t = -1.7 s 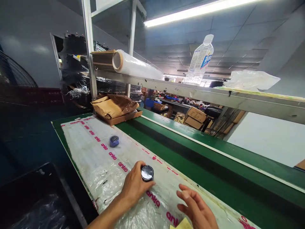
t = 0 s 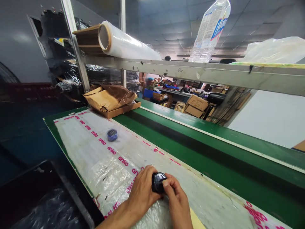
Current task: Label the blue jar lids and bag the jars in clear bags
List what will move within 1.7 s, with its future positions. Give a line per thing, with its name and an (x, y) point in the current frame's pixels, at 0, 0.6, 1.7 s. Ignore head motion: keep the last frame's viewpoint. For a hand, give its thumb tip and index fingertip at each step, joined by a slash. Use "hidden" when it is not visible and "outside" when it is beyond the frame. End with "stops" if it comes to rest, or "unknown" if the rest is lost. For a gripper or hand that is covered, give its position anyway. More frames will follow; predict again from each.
right hand: (165, 180)/(163, 188) (165, 181)/(163, 189) (168, 179)/(169, 178)

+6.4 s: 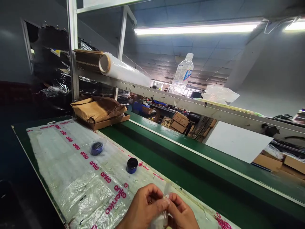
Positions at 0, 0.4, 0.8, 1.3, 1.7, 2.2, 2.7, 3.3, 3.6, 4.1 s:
small clear plastic bag: (162, 210) (157, 210) (159, 210) (150, 210) (150, 201) (145, 175) (134, 161) (136, 163) (135, 164) (132, 165)
left hand: (167, 199)/(161, 198) (163, 201)/(156, 198) (161, 207)/(160, 195) (152, 191)/(150, 196) (149, 185)/(146, 184) (137, 163)/(137, 161) (130, 155)/(128, 157) (123, 168)/(126, 170) (122, 167)/(125, 171) (123, 158)/(124, 160)
right hand: (167, 197)/(165, 200) (160, 194)/(156, 201) (160, 192)/(162, 203) (157, 196)/(157, 197) (157, 192)/(157, 191) (153, 172)/(155, 168) (142, 162)/(140, 163) (141, 172)/(137, 172) (143, 172)/(137, 172) (140, 160)/(141, 164)

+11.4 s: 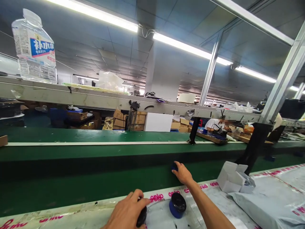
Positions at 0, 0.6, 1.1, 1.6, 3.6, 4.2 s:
blue jar with dark lid: (141, 215) (150, 220) (160, 226) (142, 222) outside outside
blue jar with dark lid: (175, 167) (171, 205) (172, 221) outside outside outside
left hand: outside/(152, 208) outside/(167, 188) outside/(162, 217) outside/(140, 199) outside outside
right hand: (172, 162)/(173, 159) (174, 194)/(160, 207) outside/(165, 210) outside/(169, 219) outside outside

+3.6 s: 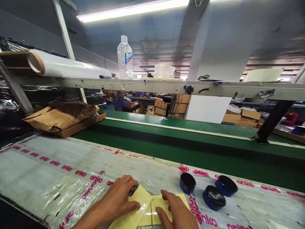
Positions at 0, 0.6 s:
yellow label sheet: (133, 210) (143, 213)
left hand: (138, 203)/(140, 188) (156, 190)/(155, 191)
right hand: (156, 206)/(155, 190) (159, 191)/(158, 191)

